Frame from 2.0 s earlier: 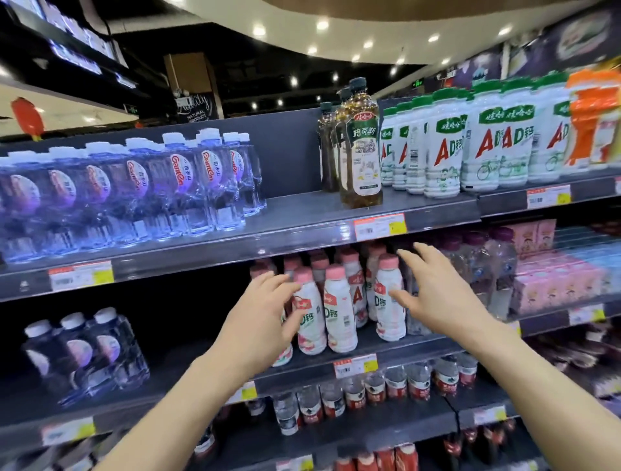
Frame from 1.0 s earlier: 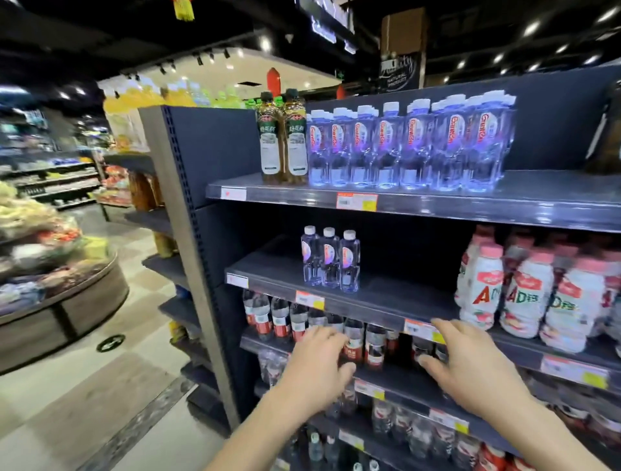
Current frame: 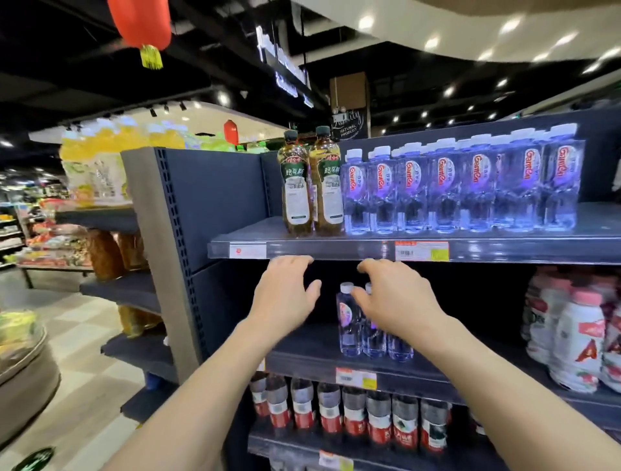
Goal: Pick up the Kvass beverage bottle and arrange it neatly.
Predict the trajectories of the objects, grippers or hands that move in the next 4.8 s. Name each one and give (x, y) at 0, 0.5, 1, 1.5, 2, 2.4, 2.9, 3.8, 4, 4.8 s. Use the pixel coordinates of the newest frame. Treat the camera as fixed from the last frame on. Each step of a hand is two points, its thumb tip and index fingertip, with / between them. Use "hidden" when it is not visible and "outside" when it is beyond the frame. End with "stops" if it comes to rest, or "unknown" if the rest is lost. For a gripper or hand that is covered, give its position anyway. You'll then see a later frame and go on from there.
amber Kvass bottle with green label: (296, 185) (296, 185) (297, 182) (294, 180) (287, 178) (287, 173) (296, 154) outside outside outside
amber Kvass bottle with green label: (328, 183) (328, 183) (328, 183) (329, 183) (324, 183) (324, 182) (343, 164) outside outside outside
left hand: (318, 278)/(309, 253) (302, 216)/(274, 196) (313, 217)/(288, 206) (305, 218)/(287, 202) (301, 213)/(285, 201) (303, 208)/(288, 195) (311, 200)/(289, 177) outside outside outside
right hand: (352, 283)/(358, 264) (329, 229)/(339, 219) (317, 162)/(339, 137) (309, 163)/(330, 152) (309, 177)/(326, 154) (306, 183)/(326, 161) (322, 162)/(341, 141) outside outside outside

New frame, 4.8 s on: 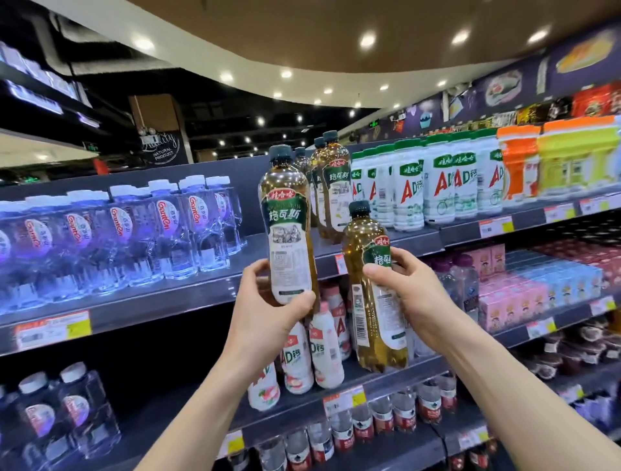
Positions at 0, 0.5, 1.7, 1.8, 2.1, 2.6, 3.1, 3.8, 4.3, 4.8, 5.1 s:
amber Kvass bottle with green label: (289, 231) (282, 193) (302, 194) (301, 194) (299, 196) (302, 195) (294, 186) (288, 184) (299, 193) (299, 193) (293, 193)
amber Kvass bottle with green label: (374, 288) (363, 255) (374, 251) (375, 251) (376, 253) (378, 253) (388, 251) (397, 249) (388, 252) (381, 249) (368, 234)
left hand: (311, 295)/(277, 260) (300, 235)/(273, 217) (323, 239)/(306, 220) (323, 238)/(308, 220) (326, 239)/(306, 218) (328, 248)/(306, 223) (317, 229)/(284, 212) (319, 228)/(292, 209) (316, 238)/(300, 215) (316, 237)/(297, 216) (307, 233)/(288, 214)
right hand: (366, 272)/(373, 252) (353, 235)/(361, 222) (369, 230)/(370, 220) (370, 230)/(372, 221) (372, 232)/(373, 223) (374, 232)/(376, 221) (385, 230)/(385, 219) (396, 227)/(394, 213) (383, 229)/(385, 215) (370, 229)/(377, 214) (357, 218)/(367, 200)

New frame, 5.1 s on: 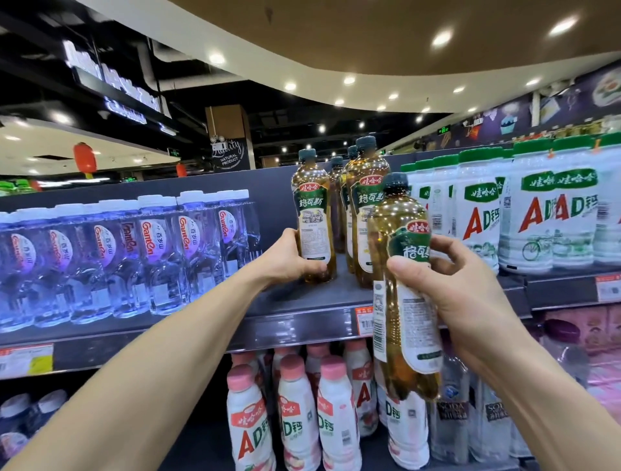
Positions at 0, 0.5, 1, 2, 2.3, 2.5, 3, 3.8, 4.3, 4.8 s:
amber Kvass bottle with green label: (405, 288) (387, 271) (328, 207) (317, 222) (321, 221) stops
left hand: (328, 268)/(308, 240) (322, 264)/(321, 244) (275, 214)/(284, 217) (328, 268)/(305, 231) (334, 267)/(309, 230) (317, 229)/(297, 226) (312, 250)/(301, 227) (292, 257)/(296, 238) (332, 274)/(322, 246) (331, 275)/(311, 250)
right hand: (382, 273)/(407, 239) (368, 255)/(392, 222) (301, 197)/(342, 165) (370, 263)/(390, 253) (361, 269)/(403, 253) (356, 271)/(397, 255) (357, 269)/(392, 254) (356, 271)/(388, 256) (356, 271)/(388, 258) (356, 271)/(396, 261)

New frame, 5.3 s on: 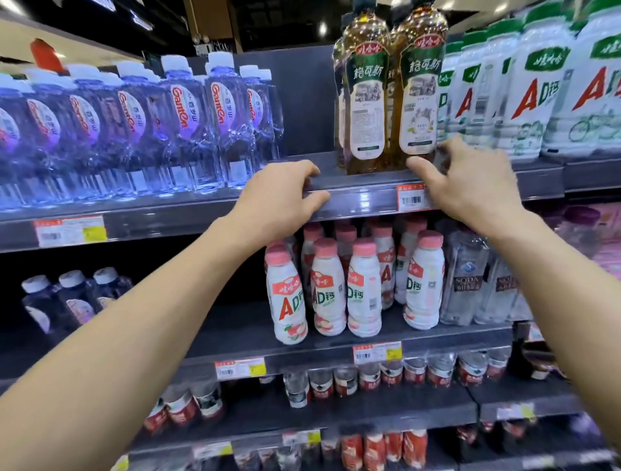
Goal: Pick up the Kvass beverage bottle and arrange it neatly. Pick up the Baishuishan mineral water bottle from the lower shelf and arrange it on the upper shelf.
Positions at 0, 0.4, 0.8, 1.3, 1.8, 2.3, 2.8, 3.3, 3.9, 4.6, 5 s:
Ganten water bottle with white cap: (47, 311) (47, 311) (47, 311) (47, 311) (47, 311) (47, 311) (47, 311) (47, 311) (52, 314) (56, 313) (8, 312)
left hand: (327, 194)/(315, 172) (306, 233)/(298, 192) (281, 328)/(274, 295) outside outside outside outside outside (66, 342)/(46, 308) (79, 340)/(80, 315) (40, 321)/(40, 317)
right hand: (410, 155)/(444, 165) (398, 201)/(431, 167) (368, 275)/(387, 246) (313, 469)/(327, 420) outside outside outside outside outside outside outside

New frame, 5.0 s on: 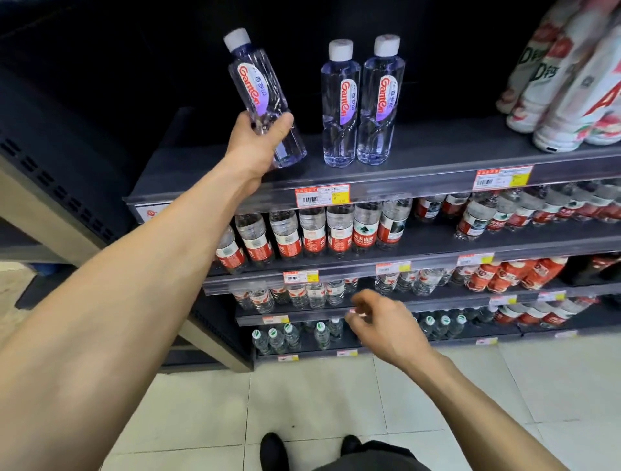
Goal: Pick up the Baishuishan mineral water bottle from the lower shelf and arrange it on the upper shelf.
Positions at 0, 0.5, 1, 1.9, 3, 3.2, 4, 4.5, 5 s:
Ganten water bottle with white cap: (265, 99) (263, 115) (276, 128) (299, 156) (295, 160) (296, 161) (301, 161) (304, 155) (301, 138)
left hand: (290, 117)/(274, 117) (276, 123)/(273, 128) (288, 141)/(292, 141) (306, 178)/(308, 172) (317, 186)/(291, 175) (317, 185)/(293, 175) (323, 190)/(299, 181) (326, 180)/(304, 172) (323, 162)/(307, 157)
right hand: (348, 313)/(351, 300) (327, 236)/(344, 183) (325, 244)/(336, 190) (326, 246)/(341, 193) (334, 224)/(339, 170) (324, 226)/(313, 167) (325, 229)/(315, 166) (338, 196)/(330, 155) (365, 142)/(366, 142)

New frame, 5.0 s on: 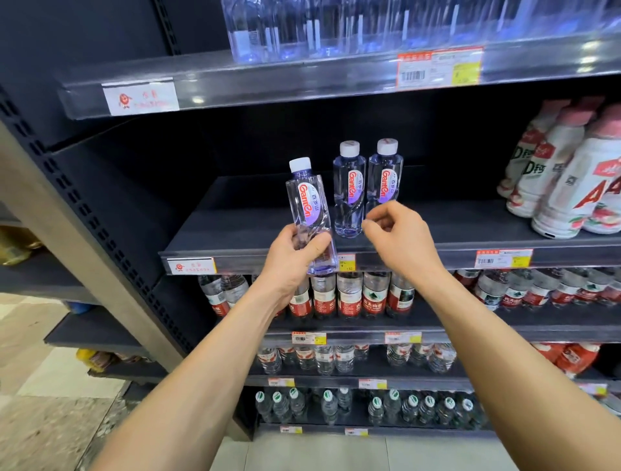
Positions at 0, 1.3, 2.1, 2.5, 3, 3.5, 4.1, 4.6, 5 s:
Ganten water bottle with white cap: (311, 216) (317, 198) (285, 100) outside outside outside outside stops
Ganten water bottle with white cap: (384, 185) (404, 189) (376, 104) outside outside outside outside stops
left hand: (330, 236)/(317, 229) (328, 226)/(324, 207) (299, 136)/(281, 111) outside outside (254, 30)/(226, 5) (241, 32)/(222, 11) (248, 40)/(218, 13) (252, 40)/(221, 13)
right hand: (367, 221)/(369, 221) (385, 189)/(404, 178) (365, 77)/(370, 92) outside outside outside outside (252, 21)/(292, 18) (255, 20)/(301, 22)

